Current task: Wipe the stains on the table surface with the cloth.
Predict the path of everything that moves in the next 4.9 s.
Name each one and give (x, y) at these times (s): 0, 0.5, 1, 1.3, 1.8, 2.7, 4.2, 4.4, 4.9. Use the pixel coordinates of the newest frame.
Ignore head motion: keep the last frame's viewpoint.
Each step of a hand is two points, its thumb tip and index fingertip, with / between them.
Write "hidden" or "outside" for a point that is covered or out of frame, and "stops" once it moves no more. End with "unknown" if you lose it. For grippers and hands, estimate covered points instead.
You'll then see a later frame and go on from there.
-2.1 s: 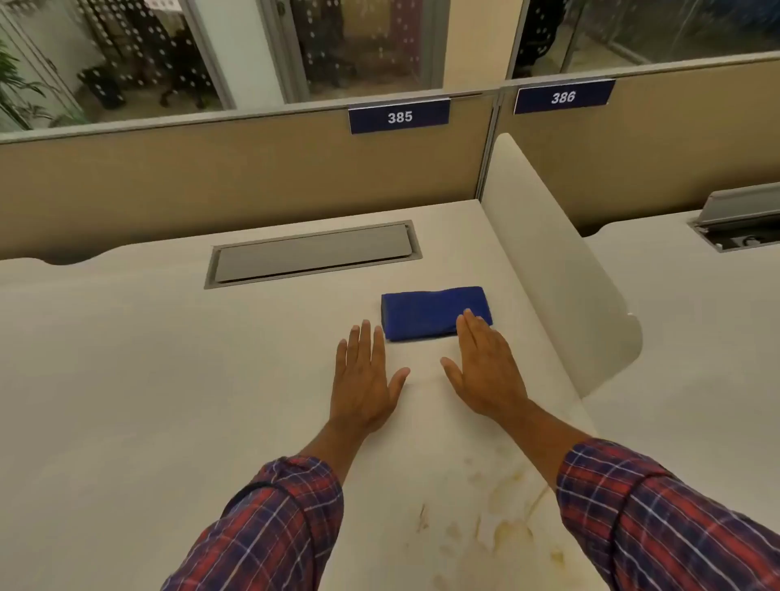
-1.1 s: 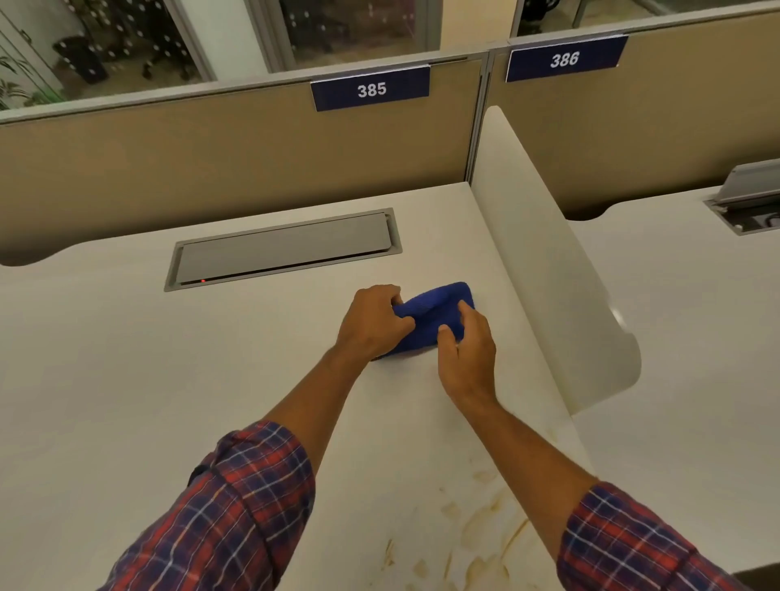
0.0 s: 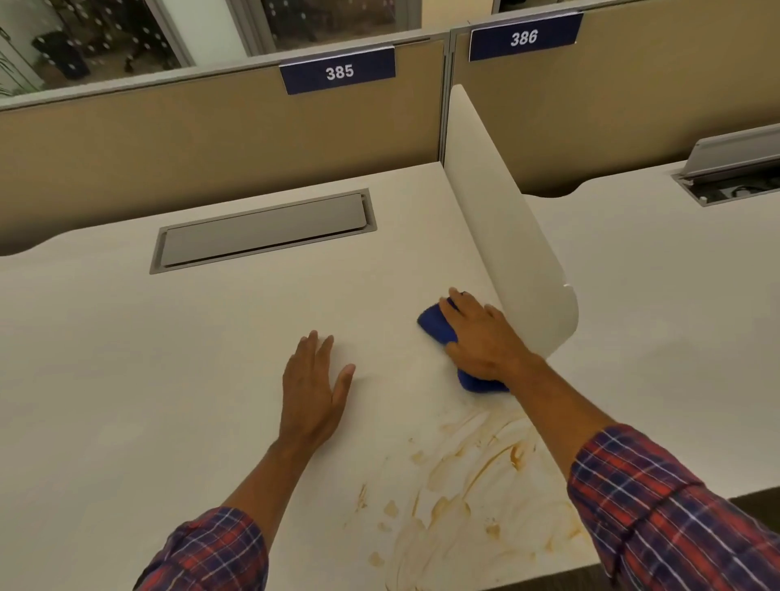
blue cloth: (461, 345) (448, 326) (461, 317) (463, 337) (461, 354) (460, 400) (374, 491) (392, 451) (342, 554)
left hand: (347, 369)/(328, 341) (351, 374)/(329, 344) (350, 374)/(329, 346) (350, 374)/(329, 347) (349, 375)/(329, 346) (301, 437)/(279, 400) (260, 479)/(244, 436) (260, 479)/(245, 436) (247, 483)/(244, 437)
right hand: (450, 341)/(448, 297) (435, 314)/(429, 276) (473, 352)/(467, 309) (461, 386)/(460, 333) (452, 372)/(444, 331) (452, 406)/(442, 362) (367, 493)/(351, 446) (376, 452)/(369, 407) (320, 571)/(296, 522)

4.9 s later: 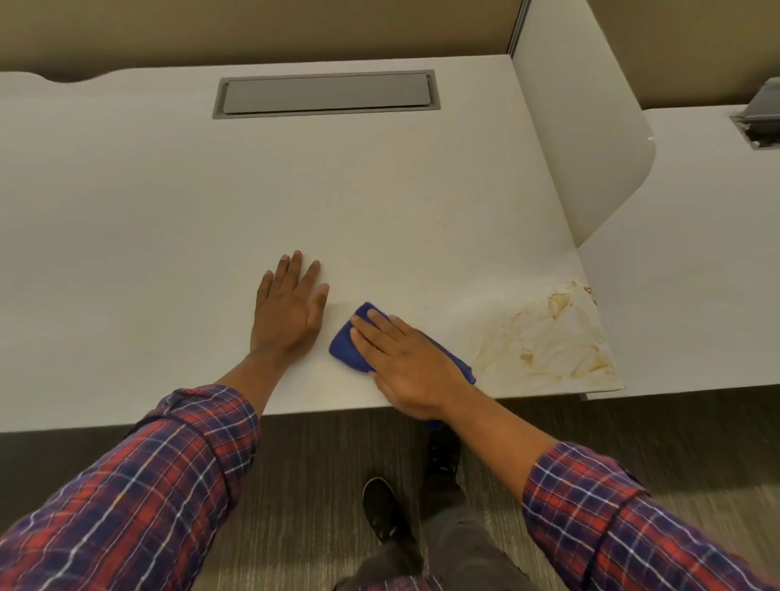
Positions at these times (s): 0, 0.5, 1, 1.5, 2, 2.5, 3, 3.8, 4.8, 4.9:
blue cloth: (396, 356) (400, 332) (362, 385) (444, 338) (551, 241) (528, 258) (526, 265) (556, 324) (497, 347) (502, 344)
left hand: (319, 287)/(310, 260) (299, 304)/(291, 277) (290, 300)/(290, 278) (325, 279)/(320, 260) (403, 275)/(385, 248) (401, 275)/(385, 248) (402, 275)/(388, 248) (404, 303)/(385, 272) (395, 313)/(376, 281) (394, 312)/(376, 281)
right hand: (377, 365)/(359, 325) (377, 335)/(369, 297) (346, 392)/(325, 355) (461, 303)/(451, 285) (523, 213)/(510, 208) (518, 269)/(495, 244) (515, 269)/(496, 240) (545, 326)/(530, 292) (487, 347)/(480, 310) (503, 338)/(499, 301)

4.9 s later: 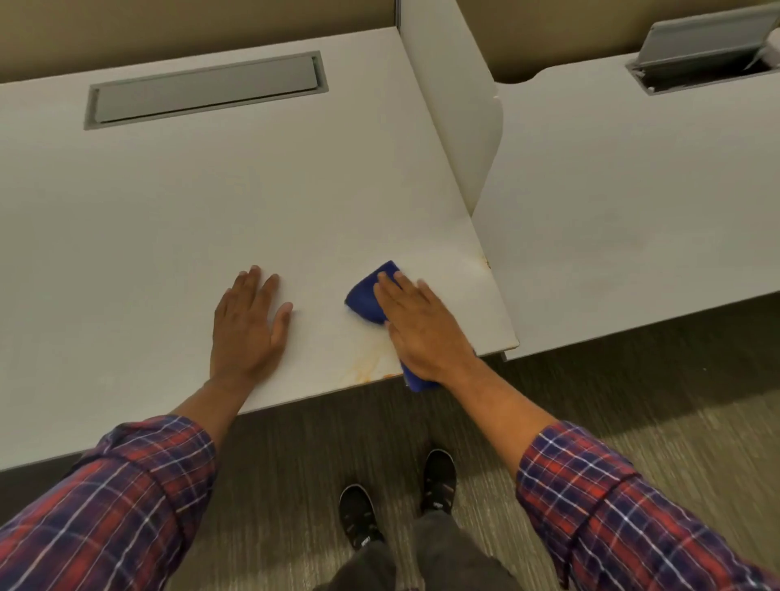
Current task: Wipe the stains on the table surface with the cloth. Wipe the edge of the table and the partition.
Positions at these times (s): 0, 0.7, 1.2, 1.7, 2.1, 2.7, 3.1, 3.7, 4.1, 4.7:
blue cloth: (400, 320) (354, 336) (375, 321) (255, 372) (336, 319) (226, 379) (158, 438) (353, 379) (485, 332) (542, 252)
left hand: (285, 306)/(269, 277) (250, 305)/(246, 278) (197, 345)/(187, 314) (183, 342)/(185, 312) (145, 349)/(139, 320) (108, 357)/(109, 321) (87, 365)/(87, 326) (107, 349)/(118, 328) (331, 272)/(330, 254) (447, 246)/(439, 220)
right hand: (399, 315)/(392, 278) (352, 309)/(340, 285) (368, 301)/(359, 279) (256, 342)/(242, 328) (338, 292)/(322, 282) (207, 370)/(202, 340) (149, 406)/(135, 395) (360, 337)/(333, 334) (496, 288)/(460, 284) (548, 220)/(544, 210)

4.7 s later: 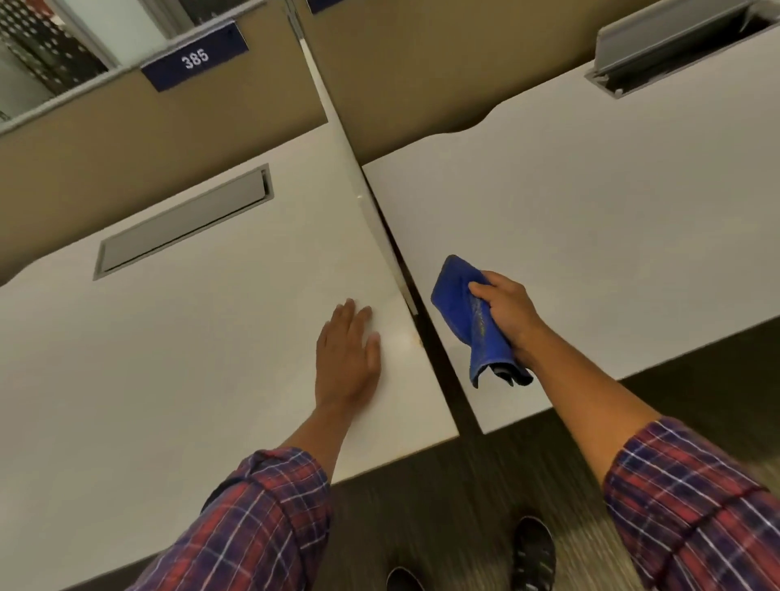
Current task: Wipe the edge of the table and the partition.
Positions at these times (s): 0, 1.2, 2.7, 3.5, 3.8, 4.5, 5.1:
blue cloth: (473, 322) (475, 326) (444, 365) (454, 387) (482, 403) (477, 441) (454, 405)
left hand: (371, 334)/(364, 307) (389, 328)/(368, 303) (383, 330)/(367, 305) stops
right hand: (471, 287)/(463, 278) (472, 294)/(461, 285) (432, 347)/(412, 337) (449, 379)/(431, 348) (473, 376)/(454, 350) (469, 430)/(454, 393) (449, 380)/(433, 356)

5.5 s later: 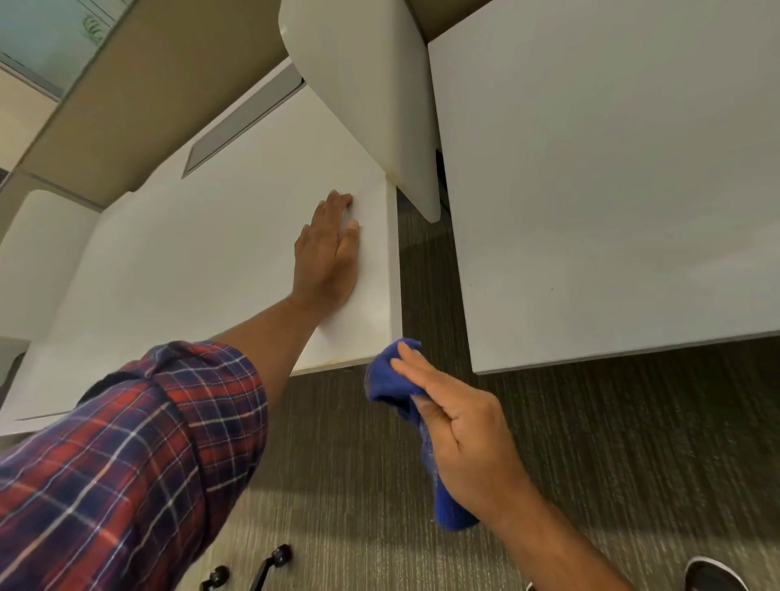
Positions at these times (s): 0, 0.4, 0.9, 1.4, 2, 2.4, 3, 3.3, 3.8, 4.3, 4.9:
blue cloth: (423, 425) (412, 315) (435, 320) (403, 254) (401, 396) (405, 443) (361, 462) (360, 401) (313, 376) (327, 385) (256, 411)
left hand: (352, 222)/(349, 199) (352, 222)/(348, 199) (351, 221)/(346, 196) (346, 225)/(344, 195) (345, 228)/(342, 198) (334, 264)/(343, 223) (286, 311)/(307, 271) (286, 309)/(309, 270) stops
right hand: (423, 386)/(407, 342) (411, 277)/(393, 251) (432, 264)/(406, 250) (393, 209)/(379, 206) (401, 341)/(376, 333) (450, 410)/(429, 386) (405, 445)/(397, 430) (379, 389)/(396, 360) (299, 388)/(312, 369) (341, 398)/(330, 366) (270, 416)/(276, 391)

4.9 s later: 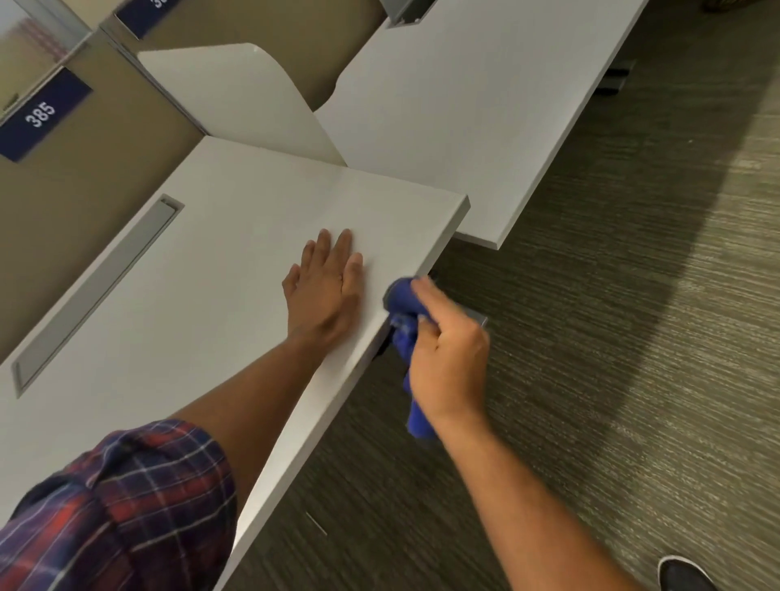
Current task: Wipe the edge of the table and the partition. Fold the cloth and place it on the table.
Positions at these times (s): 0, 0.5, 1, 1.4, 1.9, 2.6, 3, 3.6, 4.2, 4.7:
blue cloth: (408, 341) (394, 328) (344, 452) (369, 349) (289, 476) (303, 447) (248, 553) (406, 354) (332, 230) (253, 271)
left hand: (353, 257)/(343, 230) (272, 320)/(285, 296) (271, 360)/(275, 318) (272, 361)/(274, 318) (272, 359)/(276, 319) (273, 359)/(275, 320) (268, 361)/(275, 322) (271, 360)/(273, 319) (267, 354)/(270, 313) (227, 328)/(231, 296)
right hand: (428, 317)/(416, 287) (402, 320)/(394, 285) (364, 417)/(355, 373) (371, 350)/(365, 323) (301, 477)/(286, 447) (305, 459)/(301, 423) (257, 540)/(238, 513) (429, 299)/(423, 267) (328, 170)/(313, 163) (237, 221)/(231, 222)

